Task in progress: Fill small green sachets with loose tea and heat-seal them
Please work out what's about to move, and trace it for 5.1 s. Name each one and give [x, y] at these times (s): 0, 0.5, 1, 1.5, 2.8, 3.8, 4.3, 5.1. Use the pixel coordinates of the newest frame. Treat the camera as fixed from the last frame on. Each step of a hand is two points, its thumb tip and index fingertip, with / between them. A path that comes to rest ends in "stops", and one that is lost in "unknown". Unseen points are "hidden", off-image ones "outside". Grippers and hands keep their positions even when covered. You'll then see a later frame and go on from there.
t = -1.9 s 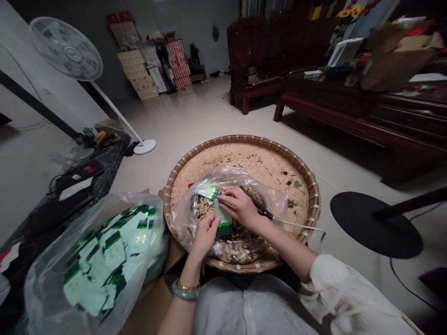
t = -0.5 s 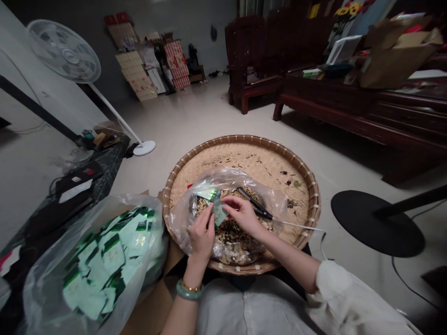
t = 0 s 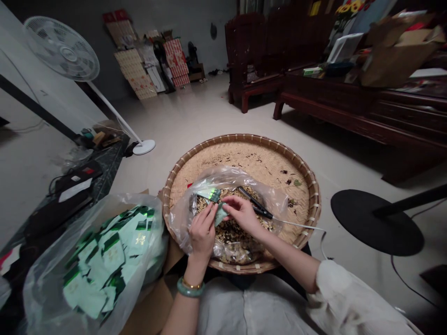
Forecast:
green tea sachet: [220, 214] [220, 215] [211, 197] [216, 228] [219, 216] [223, 221] [212, 221] [211, 222]
left hand: [212, 217]/[218, 205] [212, 217]/[218, 207] [205, 205]/[207, 203] [213, 213]/[210, 211] [218, 223]/[218, 219] [220, 228]/[222, 212] [213, 228]/[210, 213] [212, 228]/[209, 214]
right hand: [222, 207]/[221, 202] [221, 208]/[220, 203] [221, 195]/[220, 188] [220, 214]/[210, 206] [228, 213]/[232, 217] [227, 210]/[220, 219] [236, 239]/[227, 218] [234, 229]/[228, 225]

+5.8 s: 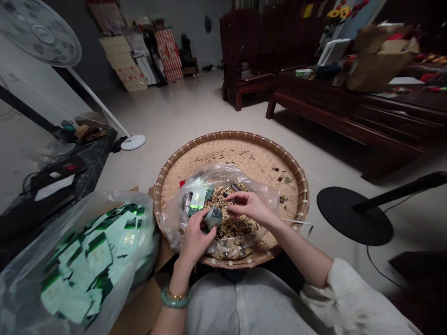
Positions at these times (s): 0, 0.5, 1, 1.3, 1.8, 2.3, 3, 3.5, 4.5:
left hand: [212, 226]/[212, 211] [213, 227]/[213, 211] [213, 227]/[213, 212] [213, 228]/[212, 212] [212, 226]/[212, 206] [208, 225]/[204, 202] [209, 226]/[206, 203] stops
right hand: [226, 208]/[224, 202] [220, 219]/[214, 214] [222, 220]/[208, 208] [222, 219]/[212, 211] [225, 216]/[220, 217] [223, 230]/[219, 227] [229, 212]/[226, 212] [214, 220]/[206, 219] [214, 217]/[205, 212]

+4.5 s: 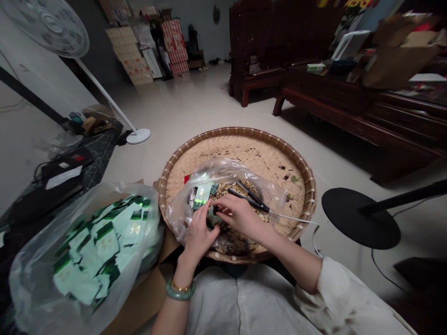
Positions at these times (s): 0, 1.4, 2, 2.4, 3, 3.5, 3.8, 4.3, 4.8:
green tea sachet: [213, 218] [216, 219] [217, 218] [223, 209] [226, 220] [226, 227] [224, 222] [225, 226] [225, 221]
left hand: [214, 222]/[211, 199] [219, 223]/[216, 202] [219, 224]/[215, 202] [219, 223]/[218, 217] [224, 218]/[224, 212] [227, 215]/[226, 219] [235, 226]/[229, 215] [234, 222]/[230, 219] [236, 224]/[231, 219]
right hand: [219, 212]/[210, 207] [220, 221]/[220, 218] [220, 224]/[221, 221] [233, 205]/[241, 214] [231, 215]/[241, 220] [232, 216]/[242, 220] [232, 209]/[233, 204] [227, 213]/[230, 212] [237, 197]/[237, 189]

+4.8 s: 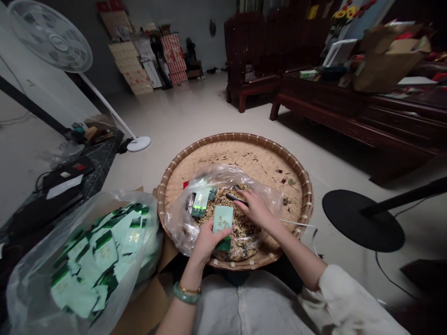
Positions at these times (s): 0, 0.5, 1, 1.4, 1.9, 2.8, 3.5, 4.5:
green tea sachet: [223, 227] [217, 223] [222, 231] [219, 227] [217, 229] [217, 226] [188, 224] hidden
green tea sachet: [200, 202] [200, 202] [200, 202] [200, 202] [200, 202] [200, 202] [200, 202] [219, 211]
black handheld heat sealer: [244, 200] [247, 201] [235, 213] [239, 207] [237, 211] [248, 193] [247, 202] [247, 202]
left hand: [234, 230]/[230, 224] [228, 226]/[225, 222] [225, 220]/[228, 226] [216, 216]/[222, 225] [215, 215]/[222, 223] [215, 215]/[220, 226] [175, 217]/[190, 210] [213, 217]/[213, 213]
right hand: [235, 202]/[235, 194] [241, 202]/[237, 193] [232, 215]/[226, 208] [234, 210]/[230, 205] [235, 215]/[229, 209] [245, 198]/[245, 190] [225, 193]/[225, 202] [228, 202]/[222, 191]

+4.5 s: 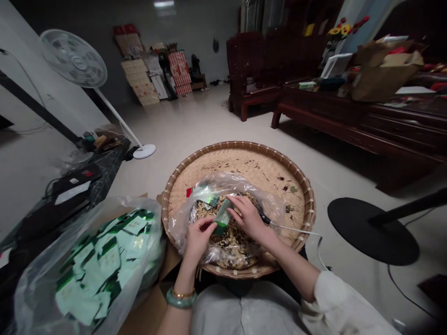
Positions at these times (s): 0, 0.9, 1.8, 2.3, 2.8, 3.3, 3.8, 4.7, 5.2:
green tea sachet: [222, 217] [221, 220] [221, 227] [212, 222] [210, 222] [212, 223] [217, 224] [223, 222] [219, 223]
left hand: [216, 223]/[216, 219] [211, 220]/[213, 216] [221, 234]/[222, 215] [216, 230]/[208, 213] [214, 230]/[207, 213] [215, 233]/[209, 215] [219, 233]/[215, 215] [225, 229]/[220, 214] [221, 228]/[218, 214]
right hand: [230, 209]/[225, 197] [230, 217]/[231, 220] [223, 225]/[223, 234] [235, 252]/[220, 227] [229, 232]/[224, 227] [229, 223]/[225, 213] [245, 196]/[238, 199] [237, 197]/[219, 200] [222, 215]/[213, 209]

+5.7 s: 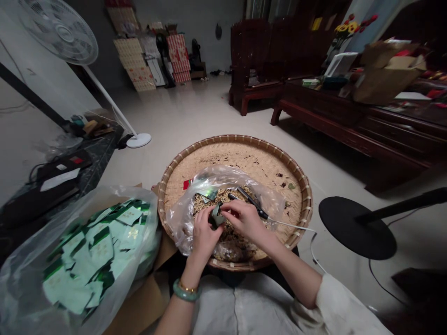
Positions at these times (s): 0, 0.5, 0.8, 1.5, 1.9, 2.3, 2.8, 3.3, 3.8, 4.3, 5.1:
green tea sachet: [217, 218] [220, 219] [218, 219] [223, 215] [229, 223] [228, 223] [225, 227] [226, 227] [220, 223] [219, 227] [221, 229]
left hand: [219, 222]/[217, 208] [222, 224]/[221, 211] [223, 223]/[219, 209] [220, 231]/[219, 227] [228, 239]/[227, 235] [227, 221]/[230, 222] [227, 216]/[227, 218] [236, 227]/[232, 220] [230, 223]/[226, 220] [227, 231]/[226, 218] [218, 234]/[225, 211]
right hand: [223, 212]/[217, 211] [226, 212]/[217, 211] [224, 213]/[216, 207] [236, 208]/[242, 218] [230, 206]/[240, 216] [227, 212]/[227, 208] [227, 216]/[229, 217] [227, 214]/[234, 222] [246, 207]/[243, 192] [239, 221]/[230, 220] [228, 226]/[227, 227]

